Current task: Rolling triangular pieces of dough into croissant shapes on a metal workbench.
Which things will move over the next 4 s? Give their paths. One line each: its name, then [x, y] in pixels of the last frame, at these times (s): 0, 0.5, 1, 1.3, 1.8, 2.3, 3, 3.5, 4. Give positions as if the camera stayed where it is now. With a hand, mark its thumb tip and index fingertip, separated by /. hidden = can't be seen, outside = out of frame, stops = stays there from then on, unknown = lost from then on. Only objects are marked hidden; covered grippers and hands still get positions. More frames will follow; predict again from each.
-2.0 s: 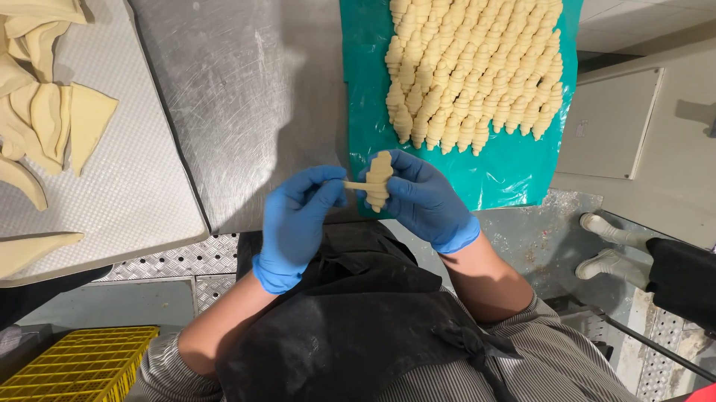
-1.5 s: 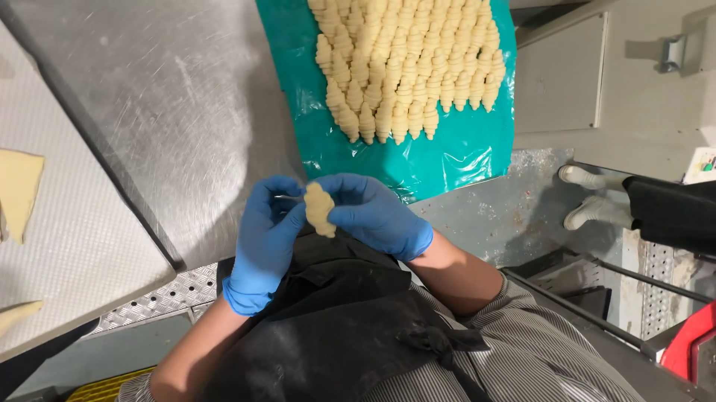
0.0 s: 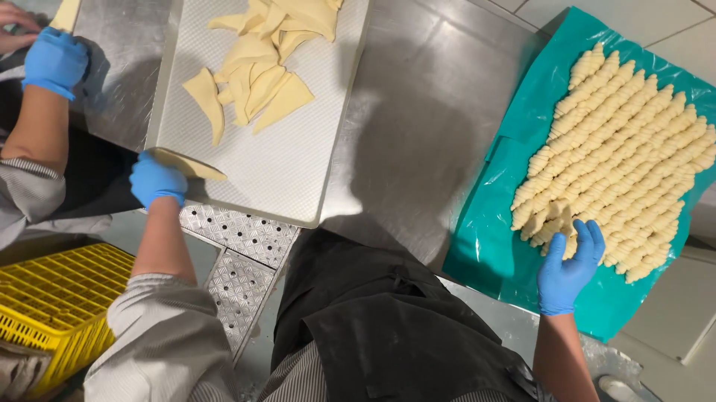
croissant dough piece: [188, 166] [291, 158] [418, 183] [400, 175] [252, 205] [392, 174] [435, 181] [430, 185] [439, 180]
flat dough triangle: hidden hidden [404, 178] [386, 174] [374, 45] [337, 58] stops
left hand: [173, 170]/[145, 157] [273, 169]/[265, 157] [379, 189]/[383, 172] [371, 190]/[367, 165] [239, 209]/[238, 196] [361, 210]/[361, 185] [410, 256]/[424, 220] [392, 229]/[400, 213] [392, 232]/[408, 216]
right hand: [559, 237]/[577, 225] [431, 213]/[428, 194] [411, 193]/[409, 173] [388, 196]/[392, 175] [409, 43]/[387, 37] [402, 160]/[388, 158] [428, 171]/[420, 166] [433, 198]/[438, 186] [404, 248]/[413, 223]

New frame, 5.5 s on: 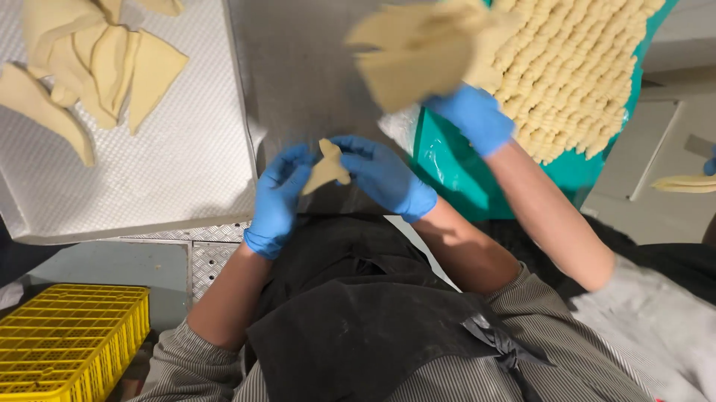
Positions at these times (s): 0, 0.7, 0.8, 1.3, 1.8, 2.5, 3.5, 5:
croissant dough piece: [328, 168] [326, 187] [332, 192] [353, 207] [373, 212] [491, 187] hidden hidden
left hand: [305, 168]/[305, 151] [292, 195]/[298, 180] [303, 197]/[310, 178] [325, 203]/[329, 189] [357, 202]/[360, 196] [476, 181]/[479, 174] [243, 78]/[225, 65] [135, 123]/[115, 116]
right hand: [344, 159]/[328, 144] [341, 185]/[322, 166] [351, 190]/[330, 174] [366, 216]/[352, 187] [387, 212]/[373, 189] [501, 197]/[482, 171] [551, 166]/[575, 151] [585, 281]/[582, 298]

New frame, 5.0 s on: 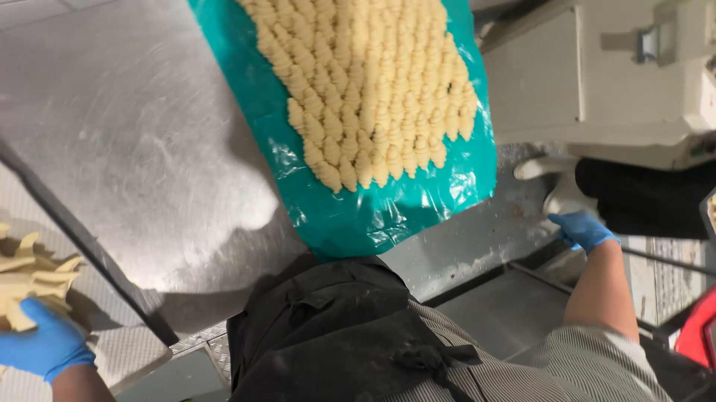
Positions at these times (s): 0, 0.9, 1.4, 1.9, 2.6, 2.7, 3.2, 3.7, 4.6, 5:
croissant dough piece: hidden hidden hidden hidden hidden hidden hidden [28, 351] [100, 287] [108, 283]
flat dough triangle: hidden hidden hidden hidden hidden hidden hidden [43, 310] [57, 255] [13, 266]
left hand: [38, 312]/[20, 314] [121, 283]/[51, 294] [225, 228]/[197, 212] [40, 282]/outside [42, 310]/outside [49, 307]/[9, 321] [55, 307]/[25, 322] outside [5, 320]/outside [36, 294]/[77, 253]
right hand: [549, 216]/[556, 231] [369, 172]/[368, 145] [452, 135]/[456, 118] [432, 161]/[442, 145] [432, 154]/[443, 138] [424, 159]/[432, 142] [402, 171]/[405, 155] [259, 238]/[244, 220] [94, 286]/[80, 261] [120, 280]/[124, 258]

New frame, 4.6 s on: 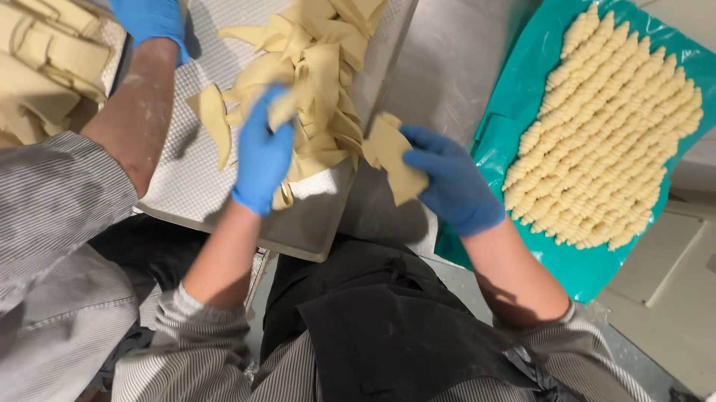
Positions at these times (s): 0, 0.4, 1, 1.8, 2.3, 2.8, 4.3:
croissant dough piece: [394, 156] [351, 153] [452, 178] [426, 181] [442, 193] [420, 174] [424, 175]
flat dough triangle: [288, 104] [259, 86] [259, 86] hidden hidden hidden hidden
left hand: [286, 121]/[275, 88] [324, 123]/[352, 120] [325, 155]/[317, 131] [429, 188]/[433, 166] [417, 210]/[407, 186] [418, 241]/[424, 207] [399, 225]/[411, 203]
right hand: [411, 154]/[390, 130] [368, 159]/[361, 146] [476, 172]/[474, 155] [466, 192]/[471, 167] [450, 193]/[441, 185] [424, 159]/[421, 158] [410, 234]/[420, 207]

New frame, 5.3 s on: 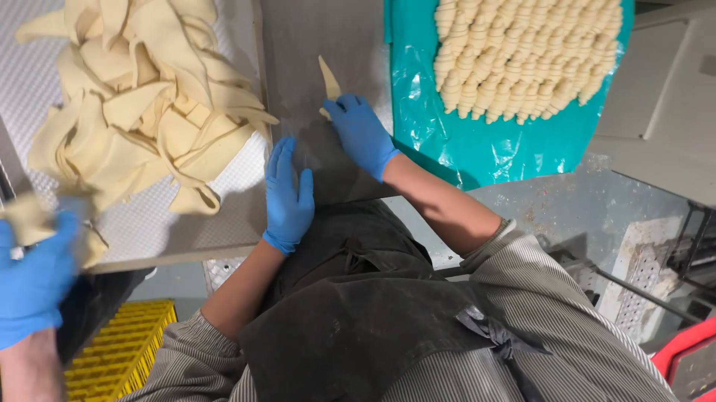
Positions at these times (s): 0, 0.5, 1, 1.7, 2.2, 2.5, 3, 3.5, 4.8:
croissant dough piece: [330, 89] [399, 191] [488, 200] [503, 190] [489, 189] [519, 124] hidden hidden hidden
left hand: [307, 173]/[290, 141] [358, 189]/[365, 177] [448, 196]/[453, 183] [465, 189]/[469, 174] [470, 188]/[476, 178] [425, 174]/[421, 154] [157, 223]/[162, 231] [205, 161]/[171, 132] [272, 203]/[251, 168]
right hand: [335, 125]/[327, 102] [416, 199]/[402, 171] [504, 211]/[484, 183] [515, 201]/[492, 171] [498, 199]/[488, 168] [526, 132]/[527, 114] [523, 114]/[526, 106] [491, 144]/[497, 132] [288, 196]/[276, 175]

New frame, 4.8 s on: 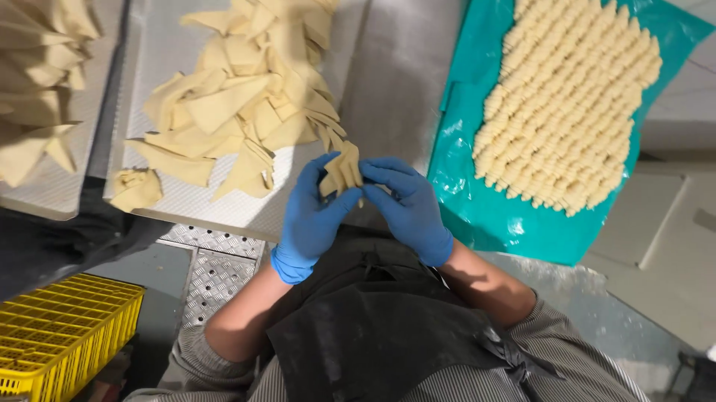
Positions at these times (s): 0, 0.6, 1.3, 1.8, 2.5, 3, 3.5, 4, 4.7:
croissant dough piece: [350, 168] [404, 160] [414, 187] [404, 171] [404, 174] [402, 167] [406, 153] [412, 159] [429, 222]
flat dough triangle: [335, 174] [277, 139] [188, 169] stops
left hand: [351, 191]/[339, 156] [265, 152]/[268, 140] [408, 198]/[412, 194] [401, 235]/[413, 199] [385, 215]/[389, 206] [386, 228]/[396, 201] [393, 203]/[396, 173] [362, 208]/[352, 176] [399, 218]/[406, 209]
right hand: [367, 188]/[363, 166] [435, 172]/[430, 164] [423, 171]/[412, 169] [403, 168]/[397, 167] [405, 216]/[407, 200] [392, 230]/[402, 201] [396, 209]/[407, 179] [405, 187]/[401, 168] [449, 219]/[429, 202]

